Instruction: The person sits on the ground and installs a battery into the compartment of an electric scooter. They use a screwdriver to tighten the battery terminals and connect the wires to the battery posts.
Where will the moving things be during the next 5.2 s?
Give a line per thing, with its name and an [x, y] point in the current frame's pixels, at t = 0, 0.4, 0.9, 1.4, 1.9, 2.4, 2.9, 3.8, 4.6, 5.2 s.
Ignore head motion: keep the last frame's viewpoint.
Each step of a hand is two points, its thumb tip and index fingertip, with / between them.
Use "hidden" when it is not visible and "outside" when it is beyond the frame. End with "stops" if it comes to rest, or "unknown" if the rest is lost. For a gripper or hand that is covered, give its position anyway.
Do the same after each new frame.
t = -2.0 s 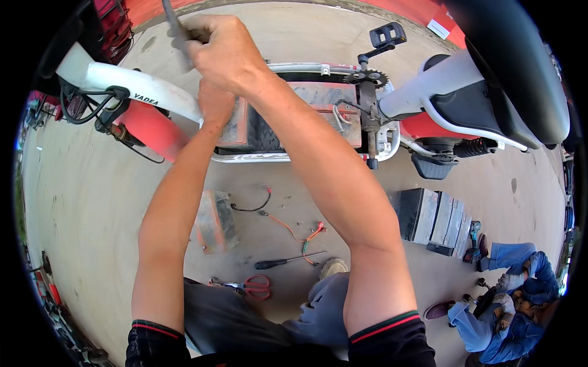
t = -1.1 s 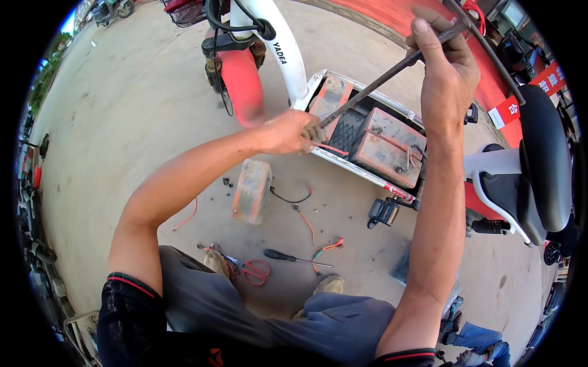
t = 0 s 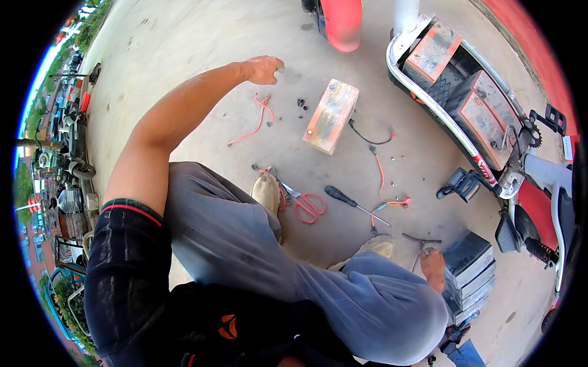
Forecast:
dusty battery with orange stripe: [331, 116] [331, 116] [331, 116] [331, 116] [331, 116] [331, 116] [331, 116] [331, 116] [331, 116] [346, 124]
left hand: [271, 83]/[277, 74] [300, 137]/[302, 127] [295, 137]/[291, 127] [294, 140]/[295, 129] [296, 140]/[296, 129] [299, 139]/[296, 130] [302, 139]/[301, 129] [300, 136]/[292, 129] [328, 108]/[308, 97] [338, 144]/[325, 105]
right hand: [422, 252]/[428, 252] [394, 232]/[398, 222] [355, 225]/[359, 213] [373, 240]/[373, 238] [384, 237]/[376, 244] stops

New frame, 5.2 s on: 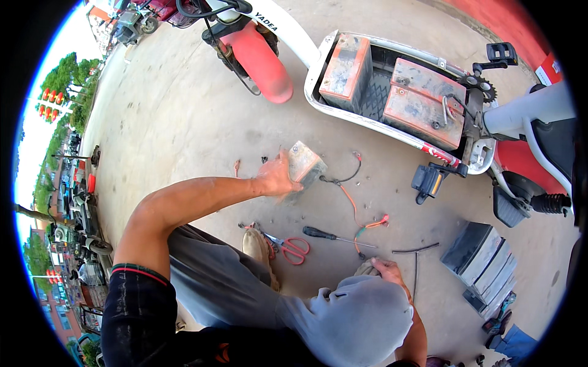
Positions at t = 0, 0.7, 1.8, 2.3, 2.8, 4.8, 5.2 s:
dusty battery with orange stripe: [298, 169] [304, 171] [304, 174] [284, 205] [288, 193] [284, 188] [295, 192]
left hand: [299, 188]/[281, 156] [304, 194]/[295, 163] [304, 189]/[296, 157] [270, 202]/[295, 191] [277, 196]/[304, 188] [273, 164]/[271, 160] [299, 161]/[287, 166]
right hand: [373, 259]/[369, 266] [375, 259]/[371, 267] [371, 256]/[368, 262] [382, 218]/[383, 221] [426, 103]/[403, 84] [321, 218]/[320, 198] [311, 229]/[323, 200]

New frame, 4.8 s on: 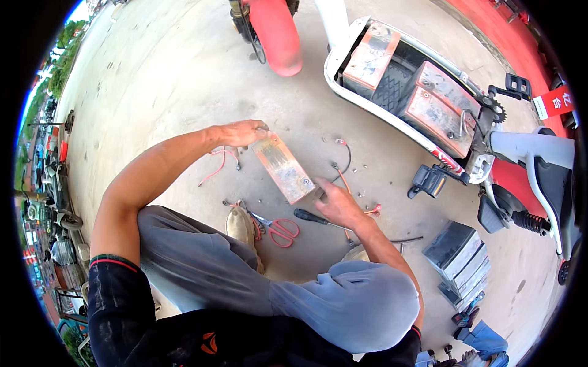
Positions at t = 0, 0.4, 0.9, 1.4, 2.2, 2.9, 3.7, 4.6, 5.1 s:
dusty battery with orange stripe: [286, 168] [294, 172] [303, 168] [310, 157] [317, 154] [387, 59] [405, 56] [404, 61] [401, 65]
left hand: [274, 140]/[268, 135] [301, 140]/[285, 143] [326, 151]/[310, 120] [317, 173]/[286, 148] [314, 156]/[293, 127] [404, 67]/[362, 34] [429, 69]/[384, 30] [418, 71]/[384, 36] [417, 72]/[386, 43]
right hand: [319, 202]/[318, 181] [305, 213]/[319, 183] [307, 227]/[310, 203] [325, 191]/[315, 175] [307, 220]/[336, 168] [373, 118]/[411, 72] [382, 109]/[422, 73] [385, 105]/[417, 73] [390, 109]/[416, 77]

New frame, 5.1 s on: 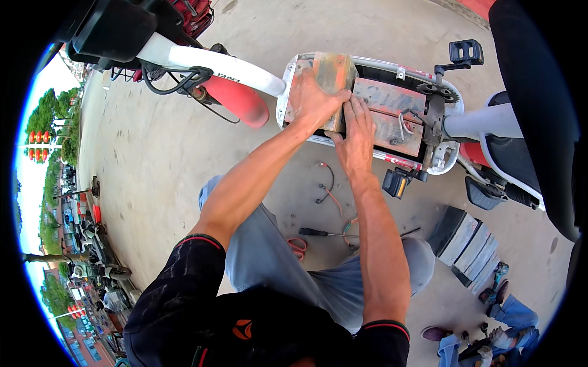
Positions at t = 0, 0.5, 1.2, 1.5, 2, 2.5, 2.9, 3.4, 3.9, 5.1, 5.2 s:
dusty battery with orange stripe: [332, 92] [333, 92] [328, 94] [329, 91] [328, 93] [329, 90] [331, 94] [329, 95] [328, 101] stops
left hand: [347, 92]/[315, 75] [349, 94]/[312, 64] [355, 53]/[337, 55] [357, 53]/[347, 50] [355, 62]/[349, 58] [355, 62]/[350, 61] [353, 72]/[353, 58] [352, 70]/[344, 67] [351, 75]/[343, 73] stops
right hand: [336, 134]/[347, 99] [312, 148]/[333, 115] [329, 134]/[337, 100] [331, 126]/[339, 93] [325, 126]/[328, 106] [306, 100]/[302, 91] [304, 106]/[301, 96] [317, 143]/[312, 105] [327, 147]/[324, 107] [323, 137]/[324, 100] [324, 140]/[324, 101]

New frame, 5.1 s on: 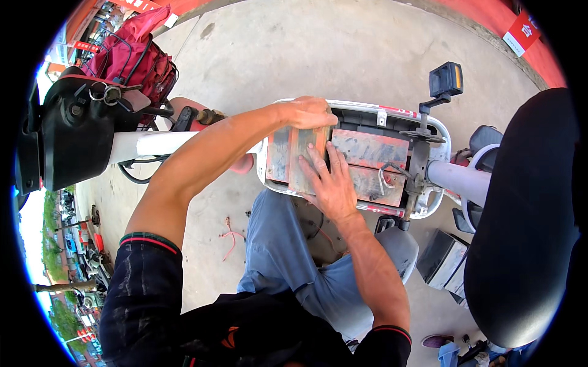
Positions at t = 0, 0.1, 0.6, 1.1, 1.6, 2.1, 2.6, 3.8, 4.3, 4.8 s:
left hand: [331, 121]/[322, 121] [332, 119]/[323, 117] [349, 114]/[334, 110] [344, 116]/[331, 101] [342, 114]/[330, 101] [345, 116]/[332, 101] [345, 114]/[331, 101] [339, 113]/[329, 99] [332, 190]/[327, 158] [322, 241]/[324, 228]
right hand: [306, 191]/[302, 157] [307, 193]/[302, 159] [288, 177]/[287, 162] [288, 161]/[282, 146] [287, 167]/[279, 148] [272, 166]/[269, 146] [272, 171]/[264, 152] [277, 222]/[270, 213] [318, 267]/[319, 256] [291, 284]/[308, 279]

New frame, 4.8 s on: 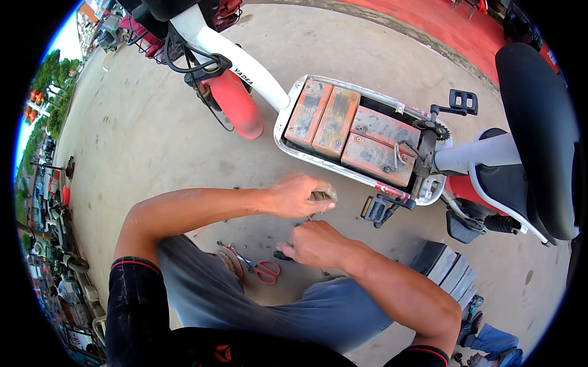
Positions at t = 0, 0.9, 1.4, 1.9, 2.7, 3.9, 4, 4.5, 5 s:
black-handled screwdriver: [283, 256] [283, 256] [283, 256] [297, 254] [285, 259] stops
orange wire with green band: [322, 253] [322, 253] [322, 253] [323, 253] [307, 235] [257, 230] [255, 228] [247, 231] hidden
left hand: [330, 206]/[330, 197] [237, 188]/[242, 175] [236, 215]/[245, 204] [282, 262]/[287, 253] [269, 241]/[274, 233] [279, 212]/[276, 214] [280, 213]/[279, 212] [287, 230]/[284, 228] [290, 233]/[286, 228]
right hand: [284, 253]/[302, 253] [358, 271]/[358, 262] [364, 256]/[367, 243] [351, 259]/[349, 253] [336, 253]/[334, 246] [286, 266]/[283, 256] [304, 261]/[304, 251] [336, 245]/[338, 241] [368, 240]/[368, 237]

